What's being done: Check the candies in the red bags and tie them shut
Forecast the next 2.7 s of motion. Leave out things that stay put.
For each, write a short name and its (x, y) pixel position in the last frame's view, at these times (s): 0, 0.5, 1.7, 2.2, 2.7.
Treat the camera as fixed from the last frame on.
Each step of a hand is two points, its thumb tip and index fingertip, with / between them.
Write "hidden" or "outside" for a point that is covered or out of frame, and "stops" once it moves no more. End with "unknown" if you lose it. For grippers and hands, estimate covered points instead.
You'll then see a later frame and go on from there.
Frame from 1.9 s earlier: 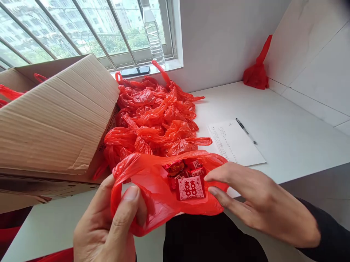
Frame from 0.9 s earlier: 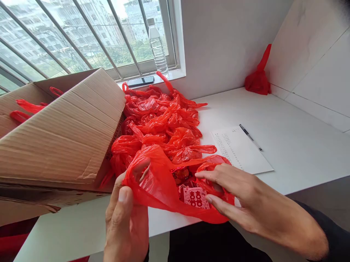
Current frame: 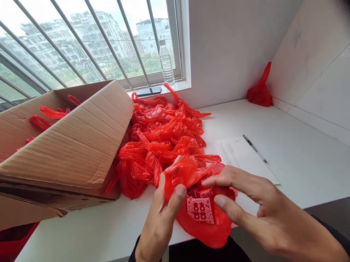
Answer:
red plastic bag with pink candy packet: (201, 206) (202, 212) (201, 202) (184, 198) (201, 211)
left hand: (184, 183)/(185, 166) (204, 199)/(203, 188) (149, 185)/(162, 196) unknown
right hand: (217, 199)/(203, 188) (208, 195)/(203, 193) (256, 193)/(255, 184) (199, 227)/(181, 229) (208, 185)/(200, 183)

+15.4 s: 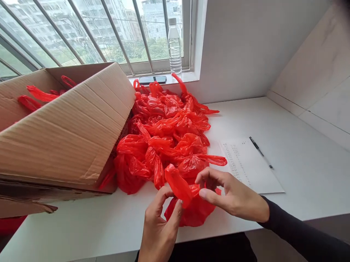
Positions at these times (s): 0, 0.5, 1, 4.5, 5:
red plastic bag of candies: (191, 204) (201, 193) (200, 205) hidden hidden
left hand: (182, 201)/(182, 193) (172, 195)/(170, 185) (186, 204)/(191, 203) unknown
right hand: (200, 194)/(197, 192) (218, 187)/(214, 188) (217, 201)/(215, 203) unknown

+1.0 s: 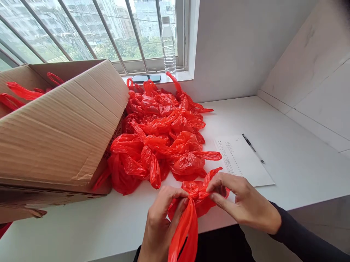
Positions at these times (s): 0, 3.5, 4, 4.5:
red plastic bag of candies: (196, 200) hidden hidden (182, 206)

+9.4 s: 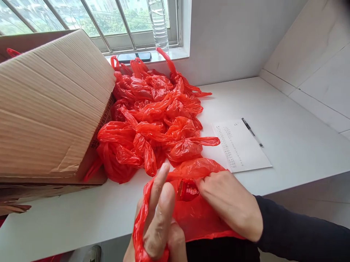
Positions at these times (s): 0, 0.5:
right hand: (204, 189)/(207, 197) (209, 196)/(210, 202)

